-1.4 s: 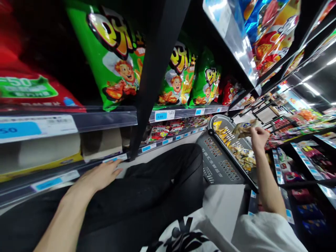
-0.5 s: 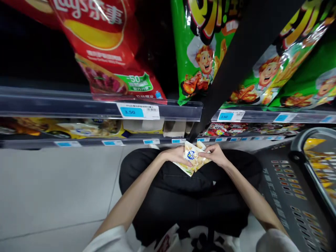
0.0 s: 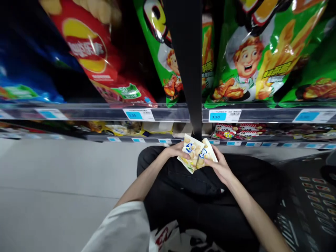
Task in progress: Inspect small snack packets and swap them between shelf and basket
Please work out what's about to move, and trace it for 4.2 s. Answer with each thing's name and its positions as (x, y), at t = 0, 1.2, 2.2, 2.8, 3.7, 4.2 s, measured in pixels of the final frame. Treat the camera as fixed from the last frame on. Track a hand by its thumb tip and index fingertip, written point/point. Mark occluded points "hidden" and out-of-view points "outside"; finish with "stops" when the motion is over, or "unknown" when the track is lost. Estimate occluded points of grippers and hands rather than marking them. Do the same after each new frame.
small pale yellow snack packet: (190, 153) (188, 148) (188, 153) (187, 154) (182, 155) (135, 156)
small pale yellow snack packet: (206, 154) (201, 161) (202, 165) stops
left hand: (188, 159)/(195, 149) (190, 143)/(192, 144) (189, 158)/(195, 151) (192, 155)/(197, 149) (192, 152)/(193, 151) (155, 151)/(167, 145)
right hand: (204, 159)/(207, 144) (201, 157)/(204, 152) (202, 156)/(207, 152) (202, 156)/(204, 154) (201, 159)/(203, 154) (200, 159)/(202, 159)

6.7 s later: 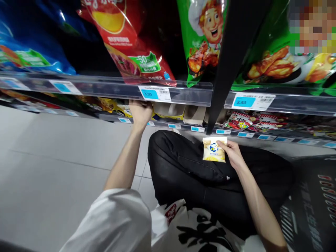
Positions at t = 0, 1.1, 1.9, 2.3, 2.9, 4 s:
small pale yellow snack packet: (128, 110) (135, 109) (135, 109) (135, 109) (135, 109) hidden
small pale yellow snack packet: (214, 149) (211, 146) (210, 144) (210, 144) (210, 143) (154, 129)
left hand: (152, 103)/(150, 98) (207, 140)/(204, 138) (206, 138)/(204, 136) (206, 135)/(203, 135) (205, 134)/(203, 134) (148, 138)/(144, 136)
right hand: (218, 143)/(217, 143) (209, 148)/(210, 143) (208, 149)/(210, 142) (208, 149)/(209, 142) (208, 148)/(210, 142) (212, 159)/(209, 152)

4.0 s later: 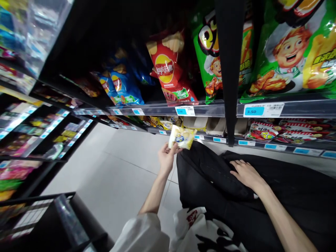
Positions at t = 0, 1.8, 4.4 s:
small pale yellow snack packet: (182, 137) (170, 124) (179, 124)
left hand: (178, 144)/(175, 142) (181, 126)/(180, 125) (192, 131)/(193, 126)

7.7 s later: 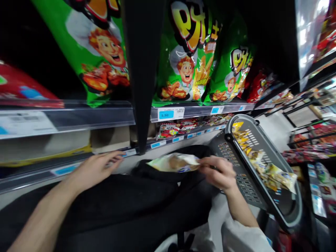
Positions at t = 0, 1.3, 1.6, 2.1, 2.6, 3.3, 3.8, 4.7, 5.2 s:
small pale yellow snack packet: (175, 163) (148, 150) (148, 151) (148, 154) (152, 163) (154, 161) (155, 162) (154, 165) (145, 165)
left hand: (121, 161)/(127, 157) (148, 167)/(146, 169) (147, 168)/(144, 169) (146, 173)/(140, 179) (148, 183)/(145, 187) (146, 169)/(144, 183) (148, 174)/(147, 183) (151, 175)/(152, 157) (153, 171)/(146, 162)
right hand: (202, 168)/(195, 170) (164, 143)/(161, 142) (161, 143)/(160, 143) (161, 143)/(161, 144) (158, 152)/(157, 156) (159, 147)/(156, 151) (158, 148)/(156, 151) (153, 158)/(155, 157) (155, 164)/(152, 157)

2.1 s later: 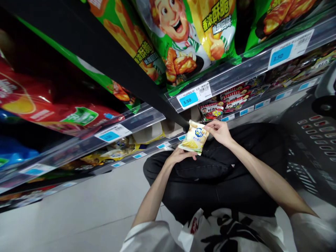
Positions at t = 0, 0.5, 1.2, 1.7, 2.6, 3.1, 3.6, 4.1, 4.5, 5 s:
small pale yellow snack packet: (195, 138) (200, 146) (202, 144) (202, 145) (202, 148) (193, 149) (195, 144) (196, 135) stops
left hand: (197, 153)/(195, 157) (199, 163)/(199, 164) (195, 151)/(197, 161) (198, 155)/(200, 161) (201, 156)/(201, 140) (198, 154)/(196, 145) (172, 156)/(169, 148) (130, 156)/(128, 151) (133, 154)/(132, 151) (137, 156)/(135, 147)
right hand: (203, 128)/(205, 128) (200, 138)/(202, 140) (202, 131)/(203, 135) (202, 133)/(202, 135) (199, 142)/(202, 140) (199, 149)/(197, 142) (197, 155)/(199, 147) (196, 149)/(197, 138) stops

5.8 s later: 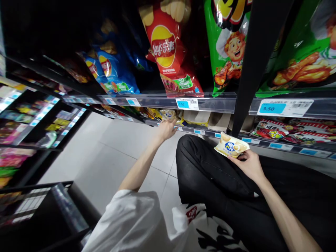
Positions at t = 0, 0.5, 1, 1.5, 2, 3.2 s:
small pale yellow snack packet: (231, 146) (221, 160) (168, 125) (166, 117) (169, 117) (170, 118)
left hand: (178, 127)/(178, 120) (219, 164)/(226, 154) (170, 129)/(168, 123) (164, 119)/(165, 114) (164, 121)/(170, 116) (168, 121)/(168, 119)
right hand: (229, 156)/(234, 150) (225, 163)/(223, 157) (233, 157)/(229, 157) (229, 160)/(225, 160) stops

